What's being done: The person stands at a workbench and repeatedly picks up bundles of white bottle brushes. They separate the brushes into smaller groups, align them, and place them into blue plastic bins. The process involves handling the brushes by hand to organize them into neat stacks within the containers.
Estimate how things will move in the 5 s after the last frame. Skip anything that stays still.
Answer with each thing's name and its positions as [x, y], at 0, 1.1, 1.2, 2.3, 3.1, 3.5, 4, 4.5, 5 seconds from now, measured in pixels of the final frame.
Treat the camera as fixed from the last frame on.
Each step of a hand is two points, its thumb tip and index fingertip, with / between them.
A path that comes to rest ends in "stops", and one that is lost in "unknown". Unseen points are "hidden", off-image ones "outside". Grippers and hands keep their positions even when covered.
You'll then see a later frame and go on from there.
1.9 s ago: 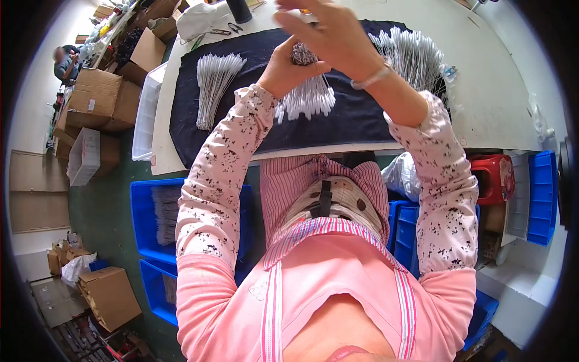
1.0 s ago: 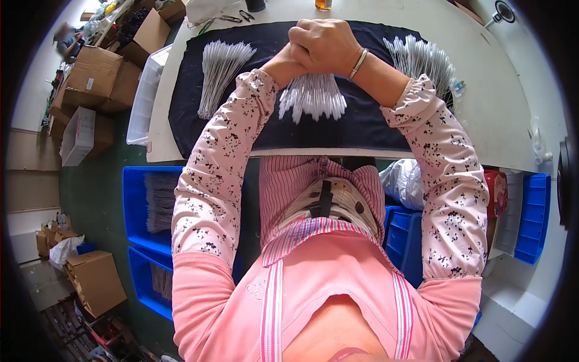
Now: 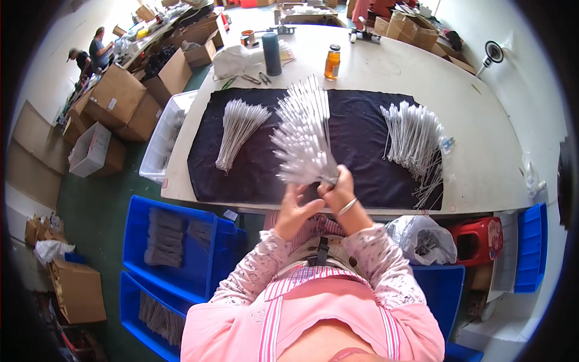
bundle of white bottle brushes: [309, 147] [271, 165] [271, 165] [288, 171] [307, 189] [318, 189] [312, 190] [298, 159] [268, 161]
bundle of white bottle brushes: [236, 133] [236, 133] [236, 133] [236, 133] [236, 133] [239, 125] [228, 122] [215, 142] hidden
left hand: [318, 200]/[303, 177] [294, 217]/[297, 200] [294, 218]/[298, 201] [300, 221]/[299, 199] [296, 242]/[308, 232] [245, 150]/[222, 137] [229, 145]/[226, 144] [227, 161]/[231, 153] [279, 181]/[273, 165]
right hand: [334, 164]/[332, 168] [295, 172]/[291, 173] [296, 172]/[293, 173] [314, 176]/[300, 166] [305, 200]/[285, 190] [314, 196]/[300, 187] [308, 192]/[296, 190] [292, 145]/[288, 157] [278, 153]/[269, 158]

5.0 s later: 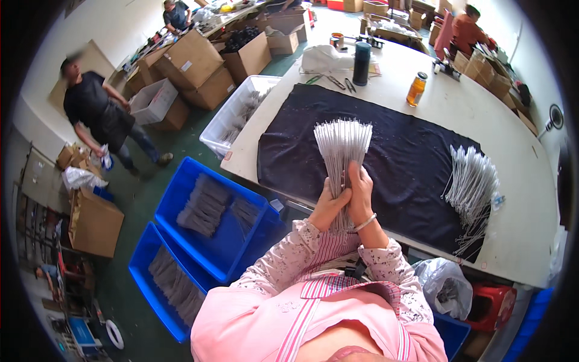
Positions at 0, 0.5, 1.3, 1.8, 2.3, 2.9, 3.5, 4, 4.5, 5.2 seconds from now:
bundle of white bottle brushes: [342, 167] [323, 151] [317, 159] [316, 159] [310, 154] [311, 161] [314, 146] [230, 211] [219, 235] [220, 239]
left hand: [348, 189]/[345, 173] [350, 173]/[357, 163] [319, 133]/[330, 126] [327, 131]/[338, 128] [306, 149]/[334, 162] [328, 159]/[333, 147] [320, 150]/[322, 142] [212, 213]/[205, 200] [195, 235]/[196, 228] [218, 227]/[213, 233]
right hand: [355, 163]/[343, 164] [332, 190]/[352, 156] [313, 117]/[313, 125] [309, 152]/[308, 132] [318, 115]/[322, 117] [305, 128]/[308, 125] [340, 142]/[336, 150] [309, 136]/[311, 137] [256, 175]/[246, 165] [254, 188]/[246, 181]

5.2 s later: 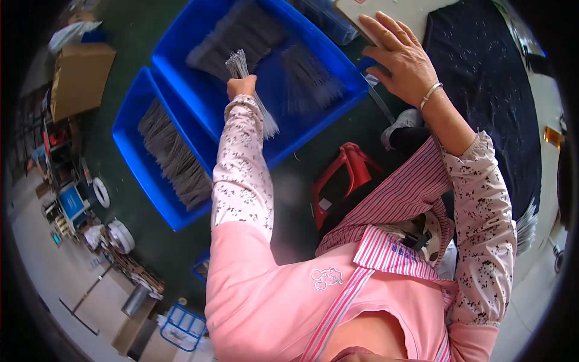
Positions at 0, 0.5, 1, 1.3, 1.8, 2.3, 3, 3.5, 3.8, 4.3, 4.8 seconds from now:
bundle of white bottle brushes: [252, 96] [300, 84] [302, 79] [299, 74] stops
left hand: [254, 79]/[242, 84] [289, 73]/[280, 85] [317, 98]/[275, 102] [317, 93]/[283, 87] [276, 70]/[255, 76] [345, 50]/[334, 39] [522, 215]/[517, 202] [513, 214]/[508, 206] [509, 222]/[507, 209] [513, 236]/[509, 227] [510, 219]/[508, 216]
right hand: [373, 68]/[367, 50] [374, 69]/[369, 59] [375, 69]/[372, 57] [380, 72]/[372, 58] [340, 47]/[332, 41] [446, 136]/[450, 128] [508, 222]/[516, 223] [507, 230]/[515, 227] [508, 229]/[517, 228] [508, 233]/[516, 230] [507, 232]/[512, 227]

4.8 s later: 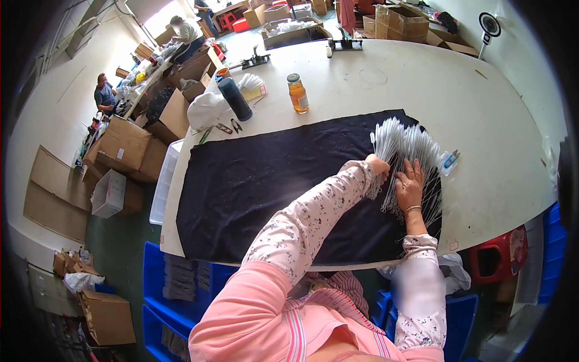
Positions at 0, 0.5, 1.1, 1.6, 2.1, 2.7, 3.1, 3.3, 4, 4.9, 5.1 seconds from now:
bundle of white bottle brushes: [384, 156] [377, 154] [377, 156] [309, 185] [267, 221] [278, 258] [267, 242] [280, 241] [289, 237] [286, 224] [282, 231]
left hand: [391, 173]/[390, 173] [384, 168]/[383, 171] [388, 165]/[386, 167] [313, 199]/[316, 196] [281, 235]/[288, 229] [280, 268]/[288, 272] [265, 270]/[259, 239] [280, 261]/[275, 241] [311, 216]/[311, 202] [297, 195]/[297, 181] [295, 204]/[293, 189]
right hand: [398, 182]/[398, 172] [390, 187]/[391, 172] [392, 186]/[393, 171] [392, 184]/[392, 169] [420, 169]/[422, 167] [277, 257]/[272, 246] [263, 249]/[262, 238] [272, 252]/[270, 232] [248, 218]/[249, 192] [238, 202]/[256, 191] [236, 208]/[249, 187]

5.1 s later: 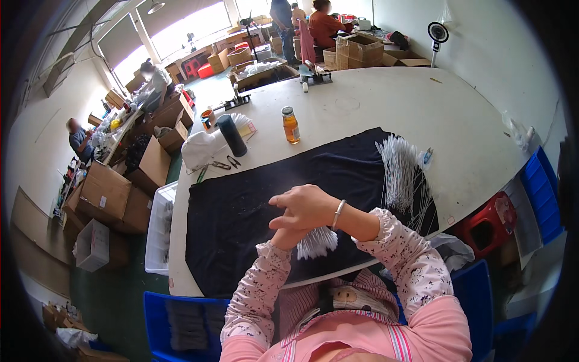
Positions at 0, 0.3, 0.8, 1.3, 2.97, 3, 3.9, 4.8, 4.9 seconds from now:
bundle of white bottle brushes: [315, 239] [307, 235] [319, 245] [308, 237] [260, 255] stops
left hand: [318, 215]/[314, 202] [316, 226]/[311, 216] [341, 295]/[351, 292] [314, 286]/[303, 254] [297, 279]/[290, 275] [296, 279]/[289, 275] [291, 277]/[288, 274] stops
right hand: [274, 222]/[278, 205] [329, 209]/[326, 202] [325, 248]/[310, 264] [301, 258]/[296, 247] [289, 236]/[286, 236] [288, 235]/[286, 237] [283, 243]/[286, 244] [286, 241]/[277, 241] [286, 239]/[277, 239]

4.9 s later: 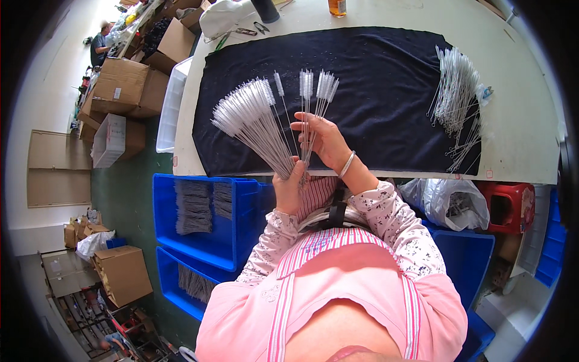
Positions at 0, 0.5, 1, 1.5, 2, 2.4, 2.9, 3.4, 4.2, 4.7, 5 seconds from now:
bundle of white bottle brushes: [270, 134] [280, 128] [278, 128] [282, 125] [281, 130] [277, 133] [279, 131] [284, 127] [285, 132] [280, 132] [274, 134]
left hand: [301, 163]/[298, 159] [300, 162]/[301, 155] [299, 164]/[299, 154] [291, 160]/[300, 152] [296, 162]/[296, 151] [296, 163]/[294, 151] [297, 165]/[298, 151] [293, 158]/[301, 147] [300, 159]/[298, 147] [302, 158]/[300, 147] [299, 156]/[294, 145]
right hand: [308, 116]/[297, 115] [296, 132]/[296, 130] [296, 130]/[296, 132] [298, 129]/[295, 130] [303, 125]/[302, 127] [309, 117]/[303, 123] [304, 126]/[300, 127] [306, 127]/[305, 125] [309, 123]/[309, 125] [310, 120]/[305, 127] [323, 119]/[315, 131]

